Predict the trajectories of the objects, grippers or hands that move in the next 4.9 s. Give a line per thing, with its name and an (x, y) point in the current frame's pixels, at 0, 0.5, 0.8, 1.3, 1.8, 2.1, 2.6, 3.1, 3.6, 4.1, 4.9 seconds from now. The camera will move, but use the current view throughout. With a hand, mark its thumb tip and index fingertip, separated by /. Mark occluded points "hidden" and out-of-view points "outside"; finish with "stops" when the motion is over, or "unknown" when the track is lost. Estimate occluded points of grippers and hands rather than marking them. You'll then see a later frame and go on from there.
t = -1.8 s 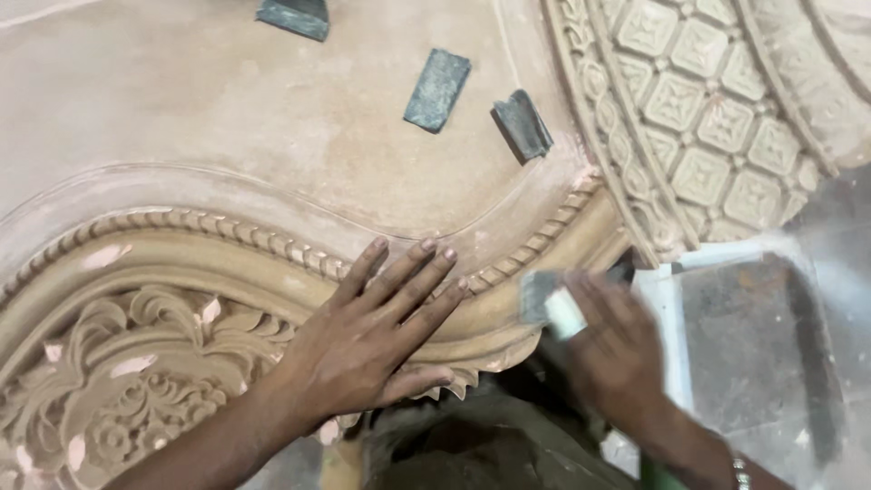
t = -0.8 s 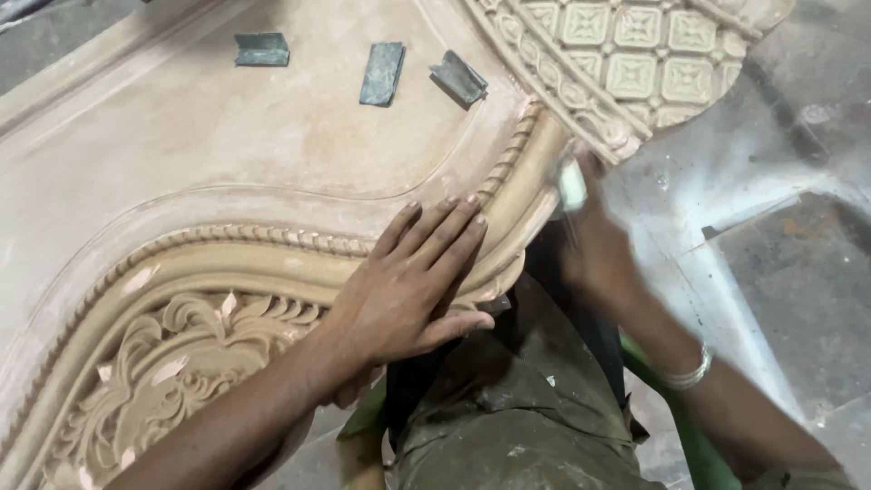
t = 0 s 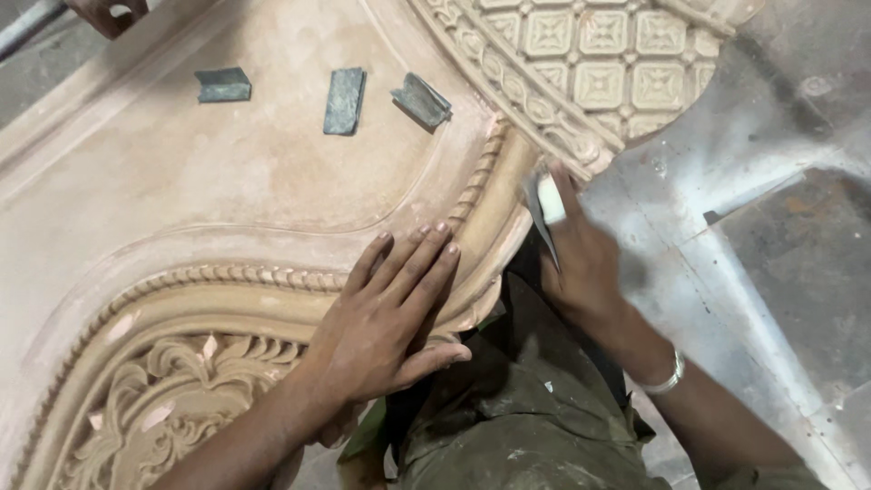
folded grey sandpaper piece: (539, 207) (505, 264) (505, 251) (521, 233) (448, 321) (513, 272) (449, 272) (369, 291) (220, 282) (427, 275) (269, 267)
left hand: (469, 351)/(449, 244) (474, 360)/(452, 245) (466, 358)/(448, 247) (436, 376)/(414, 299) (390, 362)/(377, 308) (336, 361)/(313, 297) (259, 385)/(213, 298) (249, 345)/(206, 273) (210, 334)/(173, 269) (262, 314)/(233, 254) (257, 319)/(228, 253)
right hand: (563, 247)/(561, 211) (562, 255)/(544, 221) (557, 256)/(536, 213) (546, 293)/(493, 233) (502, 348)/(469, 311) (550, 299)/(512, 273) (495, 322)/(447, 278) (427, 417)/(379, 305) (259, 351)/(225, 283) (467, 313)/(459, 292) (358, 302)/(327, 270)

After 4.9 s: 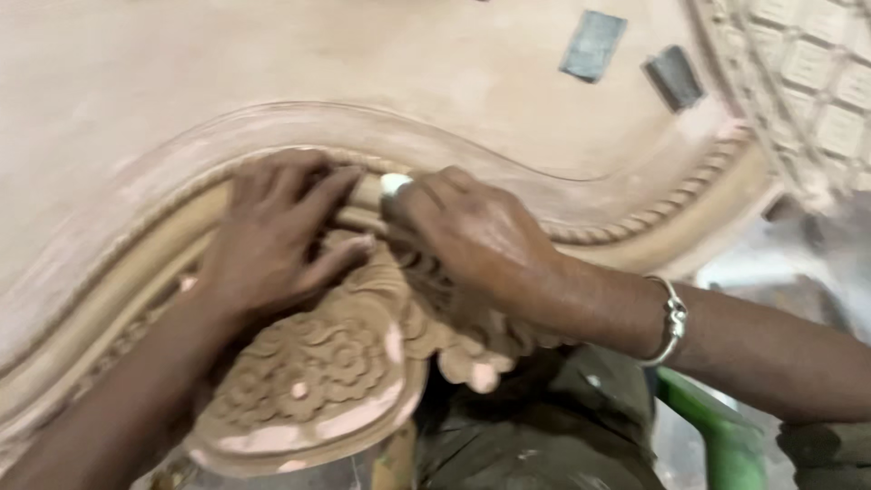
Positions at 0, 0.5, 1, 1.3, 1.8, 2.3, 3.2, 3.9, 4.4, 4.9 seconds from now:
folded grey sandpaper piece: (392, 201) (559, 279) (596, 282) (633, 264) (704, 212) (648, 283) (684, 293) (664, 272) hidden hidden
left hand: (373, 251)/(355, 171) (524, 323)/(509, 248) (589, 322)/(568, 260) (589, 318)/(574, 256) (569, 332)/(579, 260) (629, 292)/(654, 232) (686, 424)/(681, 287) (654, 303)/(660, 271) (727, 263)/(721, 259) (761, 221)/(766, 217)
right hand: (473, 269)/(452, 226) (591, 299)/(605, 282) (643, 251)/(642, 258) (688, 220)/(671, 221) (700, 224)/(698, 218) (660, 281)/(661, 274) (791, 122)/(782, 114) (768, 138)/(773, 141) (780, 140)/(782, 147) (781, 141)/(779, 143)

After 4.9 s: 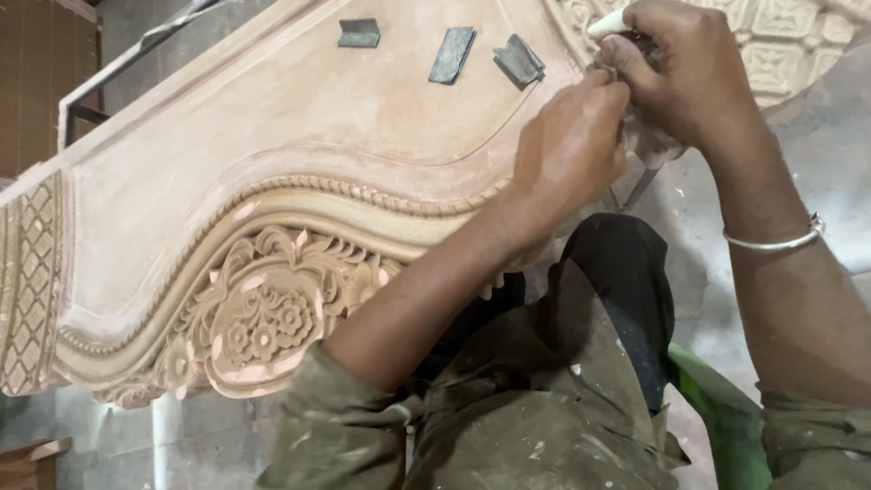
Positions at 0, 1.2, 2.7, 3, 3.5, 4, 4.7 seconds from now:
folded grey sandpaper piece: hidden (429, 215) (482, 97) (564, 82) (545, 93) (561, 67) hidden
left hand: (605, 128)/(613, 123) (381, 215)/(381, 186) (479, 118)/(500, 121) (533, 114)/(538, 118) (531, 112)/(532, 120) (547, 82)/(548, 89) (534, 87)/(547, 72)
right hand: (614, 47)/(622, 48) (456, 218)/(458, 215) (539, 92)/(536, 97) (597, 38)/(588, 40) (620, 17)/(610, 24) (619, 12)/(612, 21) (609, 3)/(599, 12)

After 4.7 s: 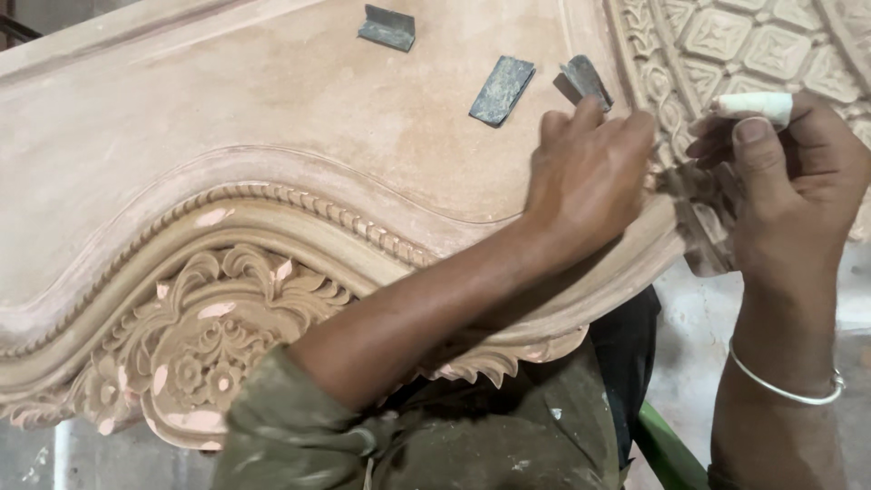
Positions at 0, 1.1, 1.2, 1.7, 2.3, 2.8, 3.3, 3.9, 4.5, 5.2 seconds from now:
folded grey sandpaper piece: hidden hidden hidden (479, 223) (468, 249) (379, 204) (229, 213) (230, 211) (290, 207) (251, 202)
left hand: (607, 166)/(625, 152) (463, 233)/(475, 218) (437, 222)/(433, 202) (316, 228)/(298, 179) (293, 238)/(274, 172) (269, 243)/(249, 176) (225, 232)/(226, 205) (198, 212)/(204, 199) (205, 251)/(206, 213) (206, 247)/(212, 228)
right hand: (748, 119)/(728, 122) (702, 116)/(692, 114) (621, 160)/(615, 140) (508, 228)/(499, 213) (477, 267)/(484, 248) (392, 256)/(411, 230) (235, 258)/(244, 199) (236, 274)/(247, 193) (300, 267)/(305, 216) (252, 212)/(260, 201)

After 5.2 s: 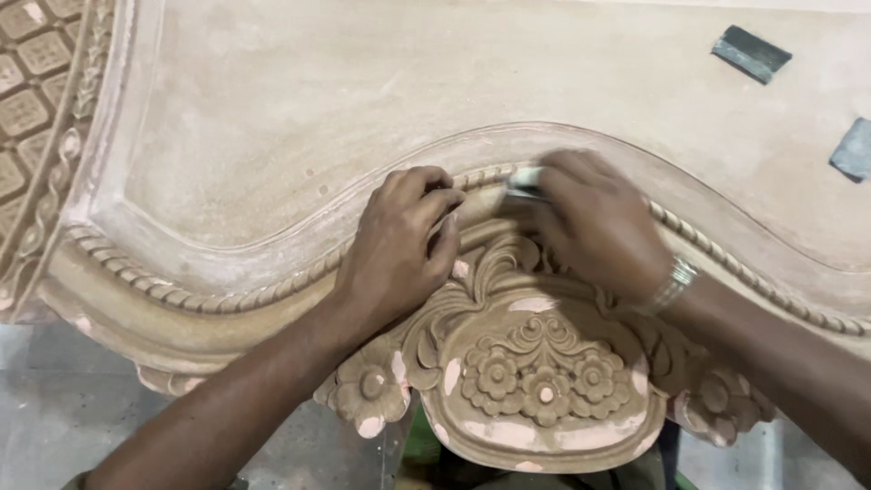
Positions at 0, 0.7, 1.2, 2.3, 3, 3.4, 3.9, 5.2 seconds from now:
folded grey sandpaper piece: (523, 186) (612, 178) (542, 161) (604, 179) (683, 284) (583, 211) (554, 212) (471, 199)
left hand: (455, 219)/(455, 198) (446, 222)/(444, 189) (441, 219)/(437, 180) (535, 239)/(529, 174) (479, 273)/(471, 195) (481, 270)/(456, 178) (474, 251)/(459, 173) (452, 223)/(459, 169)
right hand: (527, 198)/(531, 188) (587, 181)/(610, 180) (538, 186)/(560, 175) (598, 189)/(624, 192) (675, 373)/(685, 319) (572, 308)/(566, 197) (569, 302)/(556, 208) (507, 186)/(514, 184)

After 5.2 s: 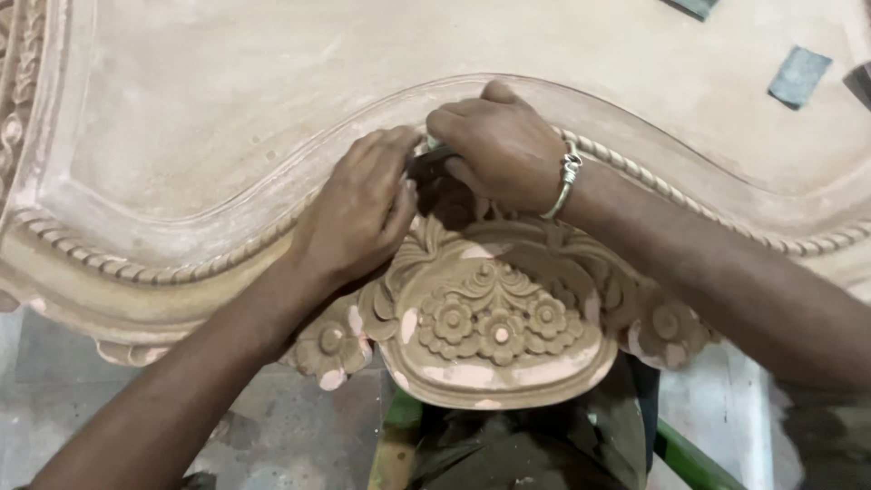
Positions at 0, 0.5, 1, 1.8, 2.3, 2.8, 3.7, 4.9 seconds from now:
folded grey sandpaper piece: (430, 162) (591, 208) (661, 232) outside (759, 287) (497, 155) (618, 199) (715, 224)
left hand: (407, 182)/(411, 127) (539, 201)/(552, 142) (647, 272)/(654, 206) (657, 307)/(660, 231) (671, 286)/(657, 241) (471, 175)/(478, 142) (472, 209)/(458, 135) (473, 182)/(467, 116)
right hand: (465, 147)/(471, 144) (606, 232)/(628, 221) (669, 259)/(689, 261) outside (743, 284)/(755, 288) (473, 241)/(492, 156) (643, 208)/(655, 214) (690, 221)/(725, 236)

